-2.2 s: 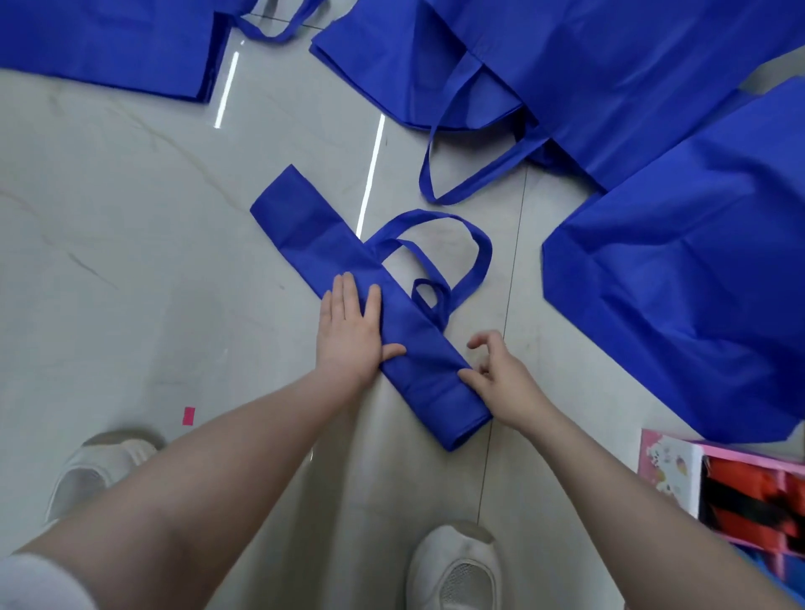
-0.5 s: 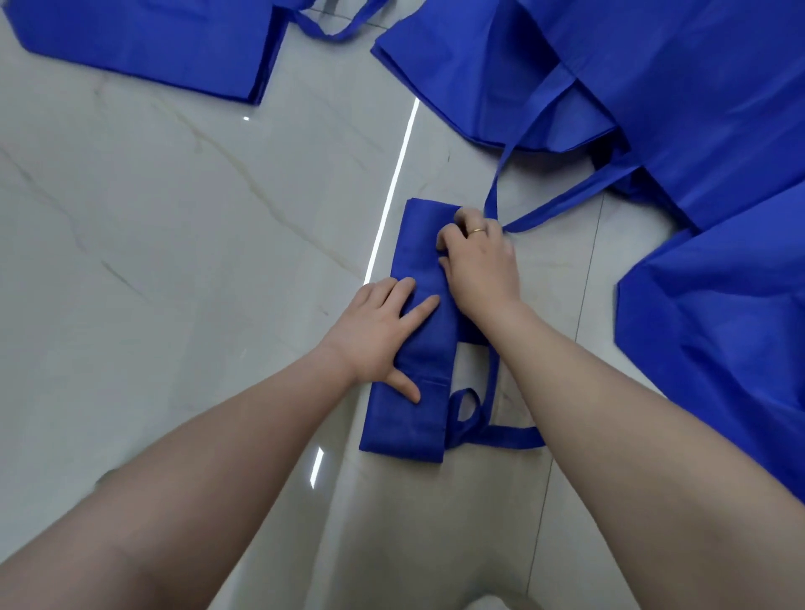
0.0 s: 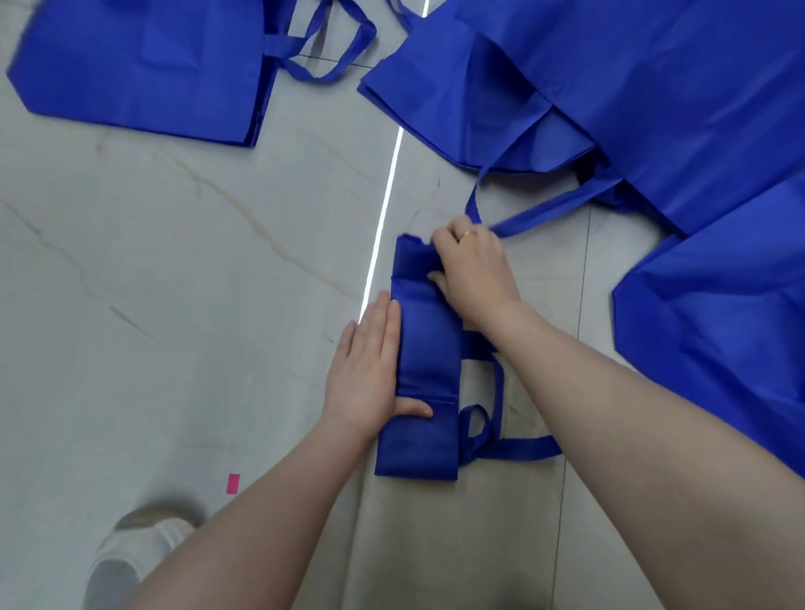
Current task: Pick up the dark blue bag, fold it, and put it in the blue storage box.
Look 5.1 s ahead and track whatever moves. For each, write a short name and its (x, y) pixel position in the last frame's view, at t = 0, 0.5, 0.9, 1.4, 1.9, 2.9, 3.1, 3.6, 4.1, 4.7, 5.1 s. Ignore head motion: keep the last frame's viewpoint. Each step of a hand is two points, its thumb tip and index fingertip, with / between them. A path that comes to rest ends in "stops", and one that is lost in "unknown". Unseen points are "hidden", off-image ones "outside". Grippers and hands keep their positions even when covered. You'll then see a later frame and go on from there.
dark blue tote bag: (425, 358) (426, 384) (427, 390) (426, 391) (420, 387) (429, 337) (420, 352) (467, 323) (600, 146) (536, 154) outside
left hand: (436, 413)/(394, 295) (432, 401)/(422, 326) (435, 396)/(430, 326) (430, 399)/(427, 327) (433, 399)/(426, 326) (416, 317)/(404, 276) (406, 338)/(390, 302) (448, 309)/(436, 276) (557, 205)/(635, 31) (599, 94)/outside (455, 105)/(467, 7)
right hand: (438, 271)/(444, 246) (471, 379)/(473, 349) (529, 389)/(525, 383) (515, 384)/(506, 406) (443, 465)/(442, 432) (435, 313)/(470, 295) (450, 348)/(463, 306) (516, 292)/(508, 281) (584, 188)/(703, 103) (610, 257)/(611, 295) unknown

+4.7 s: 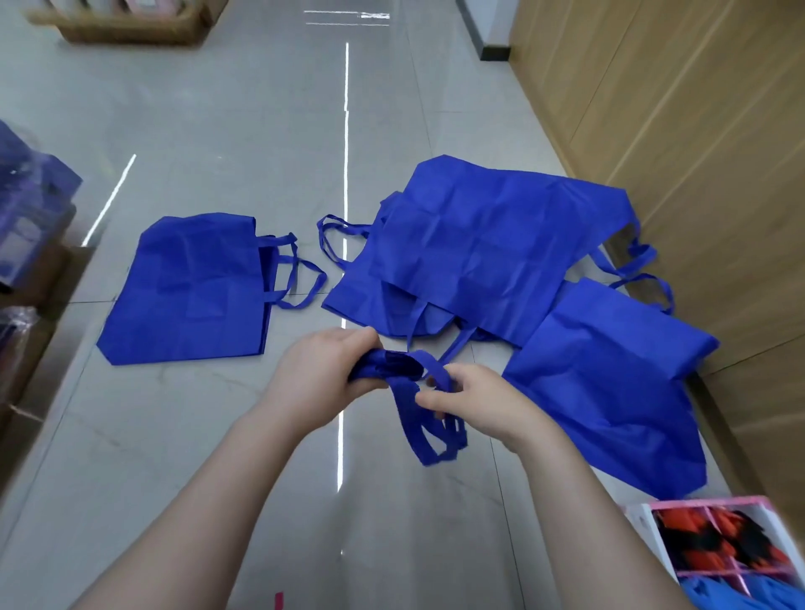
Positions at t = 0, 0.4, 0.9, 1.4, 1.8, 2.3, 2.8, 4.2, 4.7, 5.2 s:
dark blue tote bag: (392, 375) (378, 357) (405, 384) (414, 364) (440, 365) (471, 364) (460, 349) (455, 352) (495, 346) (578, 338)
left hand: (397, 368)/(378, 346) (374, 357)/(372, 329) (405, 356)/(414, 342) (401, 341)/(405, 324) (441, 386)/(443, 349) (453, 366)/(476, 332) (435, 356)/(439, 332) (425, 329)/(437, 305) (465, 307)/(482, 288) (541, 302)/(562, 322)
right hand: (414, 393)/(425, 400) (494, 303)/(492, 325) (471, 364)/(458, 361) (432, 348)/(441, 334) (448, 381)/(459, 368) (450, 354)/(461, 336) (492, 358)/(482, 331) (496, 334)/(486, 326) (537, 332)/(536, 327) (592, 340)/(625, 339)

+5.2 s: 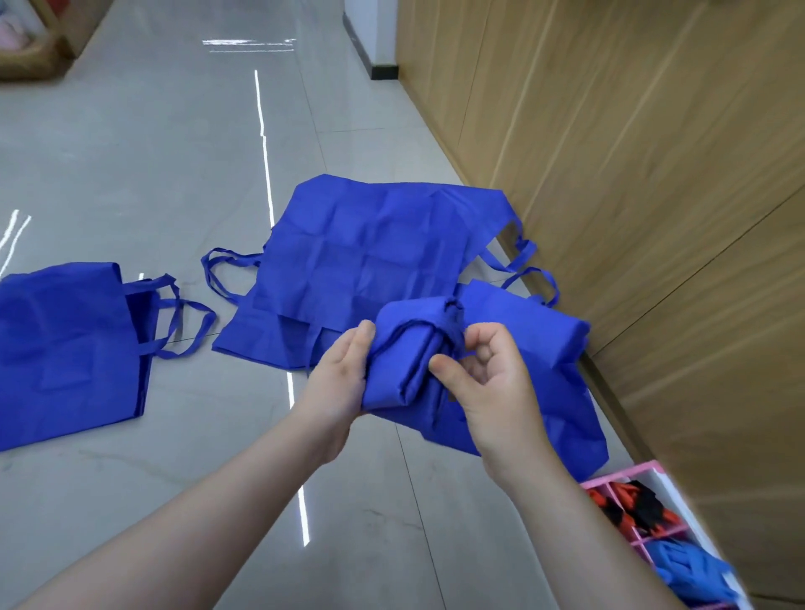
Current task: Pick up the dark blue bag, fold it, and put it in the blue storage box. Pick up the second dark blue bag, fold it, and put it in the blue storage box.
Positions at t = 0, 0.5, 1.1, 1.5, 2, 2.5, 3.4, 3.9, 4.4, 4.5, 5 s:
dark blue tote bag: (409, 355) (439, 341) (517, 352) (669, 520) outside outside outside outside hidden hidden hidden
dark blue tote bag: (543, 371) (543, 371) (543, 371) (543, 371) (543, 371) (543, 371) (543, 371) (543, 371) (543, 371) (500, 371) (502, 410)
left hand: (377, 321)/(399, 338) (443, 340)/(404, 295) (497, 388)/(496, 306) (644, 547)/(659, 475) outside outside outside (561, 526)/(556, 510) (462, 405)/(466, 394) (455, 409)/(457, 400) (428, 346)/(423, 329)
right hand: (420, 355)/(451, 348) (445, 395)/(478, 344) (550, 353)/(579, 328) (707, 534)/(687, 502) outside outside outside (602, 555)/(596, 543) (529, 355)/(563, 344) (533, 346)/(542, 345) (462, 457)/(471, 447)

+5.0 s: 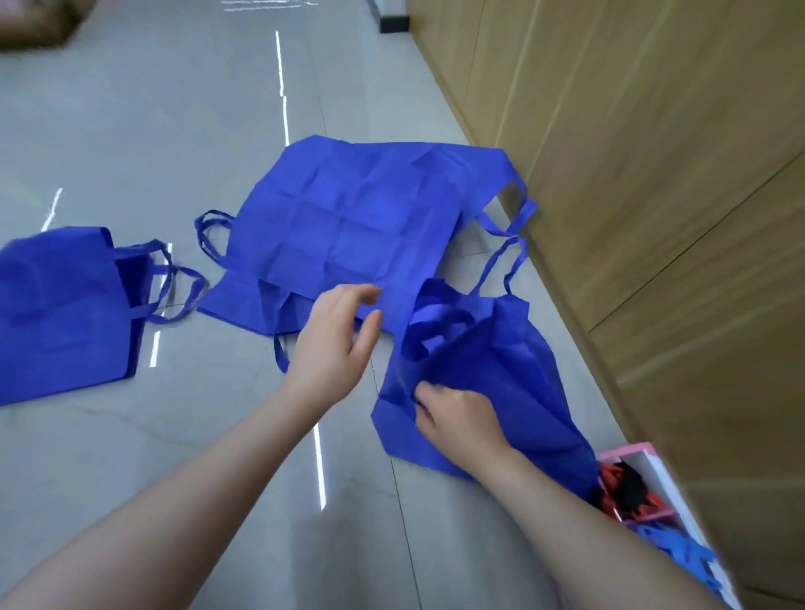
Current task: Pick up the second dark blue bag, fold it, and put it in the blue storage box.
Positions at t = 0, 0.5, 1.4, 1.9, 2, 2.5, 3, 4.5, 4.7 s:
dark blue tote bag: (484, 384) (424, 425) (281, 495) (299, 507) (297, 521) (291, 496) (288, 457) (320, 511) (320, 510)
left hand: (375, 311)/(377, 294) (348, 425)/(319, 437) (122, 501)/(167, 460) (204, 410)/(197, 417) (205, 418)/(194, 427) (162, 403)/(159, 380) (175, 416)/(161, 367) (294, 561)/(280, 493) (294, 561)/(280, 492)
right hand: (426, 429)/(433, 419) (390, 528)/(405, 522) (382, 415)/(386, 413) (396, 408)/(390, 395) (388, 427)/(380, 382) (342, 402)/(350, 407) (262, 466)/(304, 411) (405, 463)/(425, 442) (411, 485)/(412, 448)

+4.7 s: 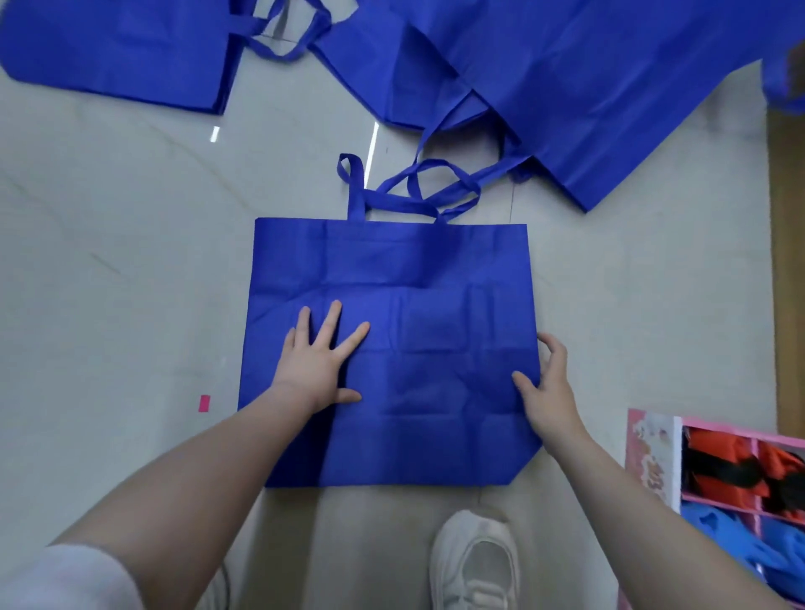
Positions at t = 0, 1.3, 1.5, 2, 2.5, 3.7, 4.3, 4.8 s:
dark blue tote bag: (390, 352) (314, 319) (293, 348) (283, 334) (275, 325) (340, 327) stops
left hand: (363, 390)/(365, 317) (158, 276)/(188, 239) (118, 324)/(104, 281) (298, 389)/(300, 333) (287, 351)/(294, 320) (291, 357)/(299, 298) (292, 357)/(299, 291) (252, 356)/(277, 333)
right hand: (519, 372)/(534, 334) (433, 297)/(428, 288) (439, 343)/(457, 312) (416, 346)/(433, 319) (398, 349)/(386, 340) (470, 361)/(502, 341) (352, 386)/(356, 329) (390, 374)/(391, 373)

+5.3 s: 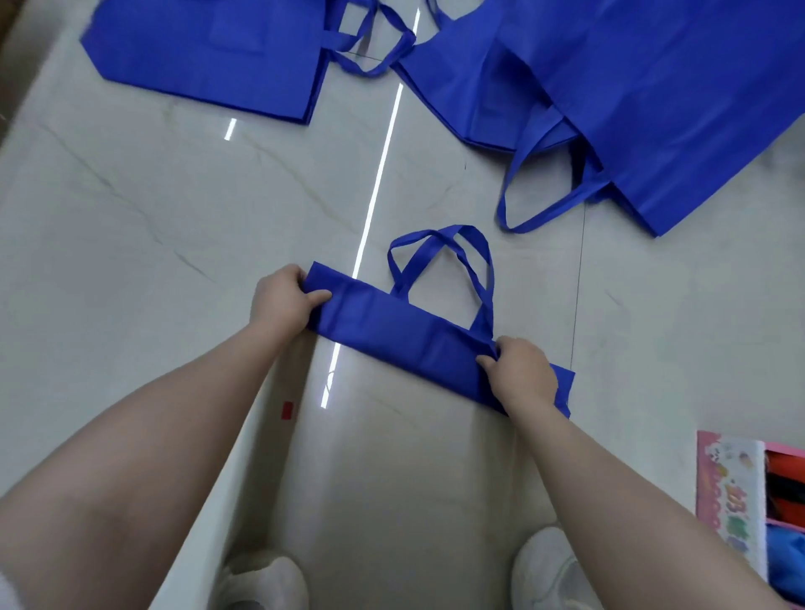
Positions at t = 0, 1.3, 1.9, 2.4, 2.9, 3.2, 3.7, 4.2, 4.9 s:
dark blue tote bag: (421, 342) (417, 351) (403, 338) (406, 348) (404, 344) (407, 345) (418, 378) (422, 382) (414, 347)
left hand: (326, 286)/(306, 290) (427, 402)/(419, 313) (427, 398)/(414, 327) (408, 408)/(410, 337) (406, 405)/(408, 339) (408, 403)/(390, 366) (400, 436)/(389, 348) (412, 397)/(414, 328) (408, 328)/(403, 320)
right hand: (485, 352)/(495, 363) (484, 418)/(464, 420) (447, 387)/(473, 427) (439, 378)/(461, 389) (393, 274)/(386, 234) (391, 272)/(386, 234) (424, 336)/(414, 331) (440, 447)/(442, 418) (420, 333)/(428, 323)

